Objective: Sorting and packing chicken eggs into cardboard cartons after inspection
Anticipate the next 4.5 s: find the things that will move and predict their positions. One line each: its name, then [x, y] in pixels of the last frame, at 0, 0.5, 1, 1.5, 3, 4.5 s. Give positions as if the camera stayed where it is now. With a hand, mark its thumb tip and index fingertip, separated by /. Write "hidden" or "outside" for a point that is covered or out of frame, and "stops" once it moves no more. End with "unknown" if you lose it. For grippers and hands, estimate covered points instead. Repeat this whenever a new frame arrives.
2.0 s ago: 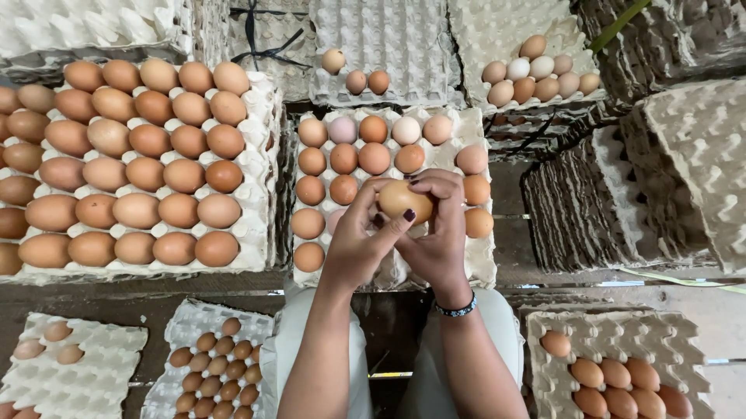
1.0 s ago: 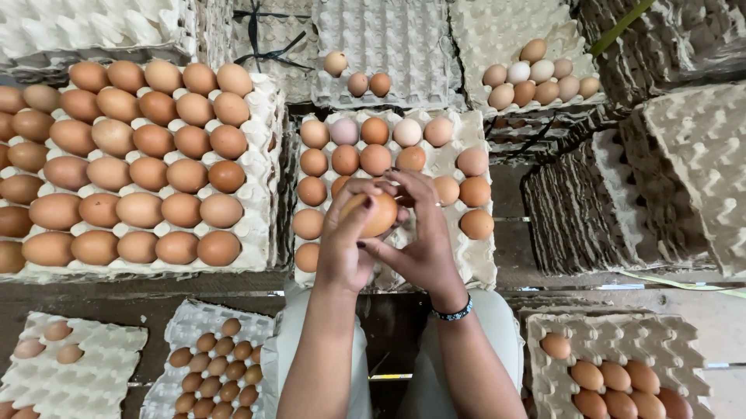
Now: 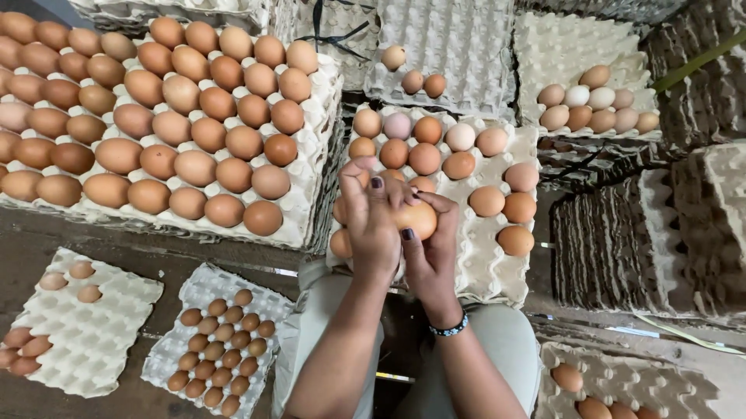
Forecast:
brown egg: [414, 219] [423, 242] [430, 209] [413, 207] [480, 209] [570, 261]
left hand: [375, 179]/[376, 163] [406, 184]/[442, 170] [419, 179]/[427, 149] [431, 183]/[433, 164] [479, 233]/[468, 179] [568, 281]/[573, 231]
right hand: [415, 226]/[426, 196] [418, 253]/[410, 221] [412, 213]/[443, 182] [424, 217]/[432, 180] [540, 196]/[487, 180] [581, 262]/[593, 237]

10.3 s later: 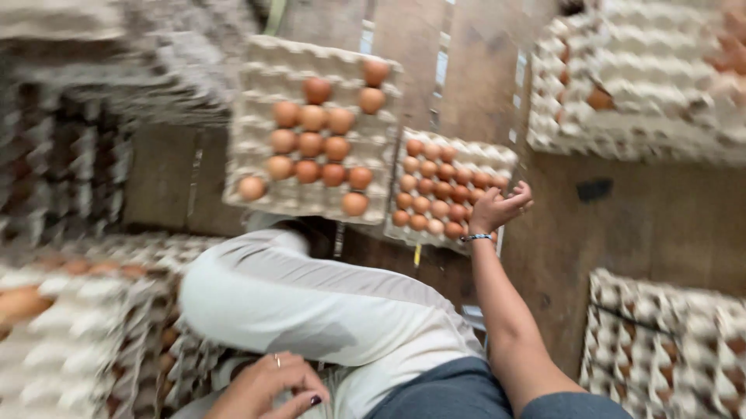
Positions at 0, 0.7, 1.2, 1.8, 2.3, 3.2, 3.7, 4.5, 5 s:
left hand: [317, 392]/[324, 398] outside outside outside outside outside outside outside outside
right hand: [501, 196]/[520, 183] outside outside outside outside outside outside outside outside

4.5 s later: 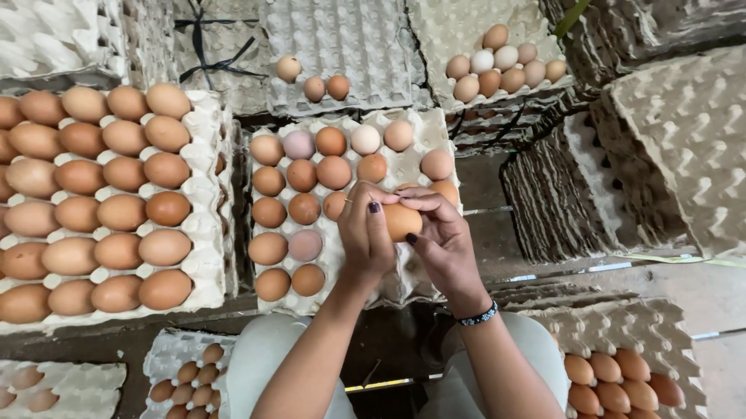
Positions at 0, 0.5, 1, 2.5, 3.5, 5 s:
brown egg: [400, 222] [406, 227] [413, 221] [415, 228] [413, 229] [410, 235]
left hand: [369, 203]/[394, 203] [384, 206]/[404, 208] [384, 191]/[411, 200] [392, 209]/[420, 208] [385, 208]/[421, 210] [387, 232]/[419, 221]
right hand: [407, 235]/[404, 201] [414, 233]/[413, 206] [429, 234]/[421, 198] [427, 242]/[431, 218] [433, 238]/[428, 223] [409, 240]/[419, 228]

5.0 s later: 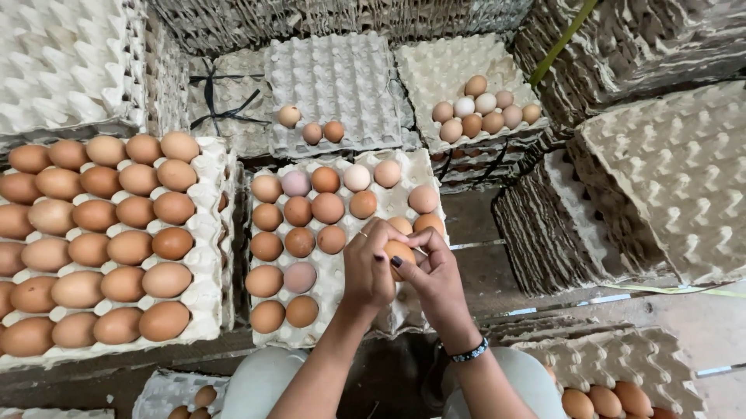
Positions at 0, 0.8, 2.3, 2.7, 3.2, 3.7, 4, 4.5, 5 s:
brown egg: [399, 258] [384, 254] [393, 256] [409, 256] [430, 237] [425, 231] [423, 243] [414, 252] [412, 243]
left hand: [373, 252]/[405, 244] [359, 251]/[390, 239] [357, 229]/[388, 220] [350, 222]/[380, 223] [431, 250]/[417, 225] [433, 254]/[413, 207] [442, 267]/[426, 212] [427, 271]/[398, 241] [419, 265]/[399, 227]
right hand: [399, 265]/[408, 253] [386, 274]/[395, 248] [399, 240]/[391, 231] [433, 220]/[400, 239] [450, 213]/[433, 216] [447, 224]/[440, 218] [448, 218]/[430, 235] [446, 226]/[417, 233] [409, 238]/[404, 224]

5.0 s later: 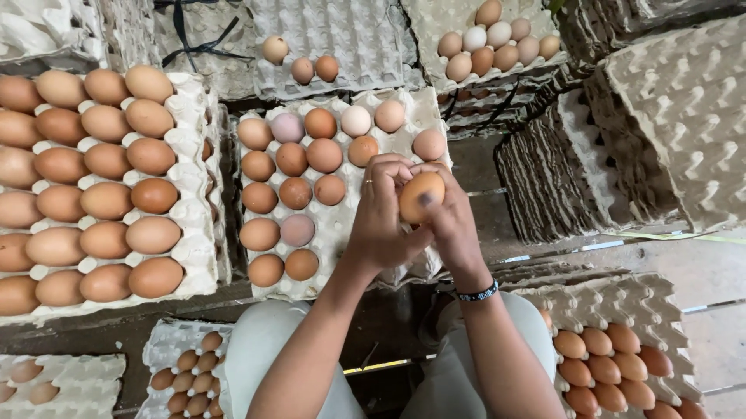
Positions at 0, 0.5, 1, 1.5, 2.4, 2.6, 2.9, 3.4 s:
left hand: [427, 221]/[407, 181] [425, 214]/[411, 182] [418, 216]/[415, 183] [431, 215]/[421, 180] [433, 216]/[425, 174] [424, 211]/[417, 173] [437, 215]/[427, 171] [434, 215]/[425, 176]
right hand: [418, 193]/[411, 177] [393, 213]/[403, 178] [423, 184]/[409, 183] [451, 175]/[419, 188] [451, 178]/[427, 188] [391, 204]/[410, 177] [455, 175]/[429, 183] [447, 175]/[421, 187]

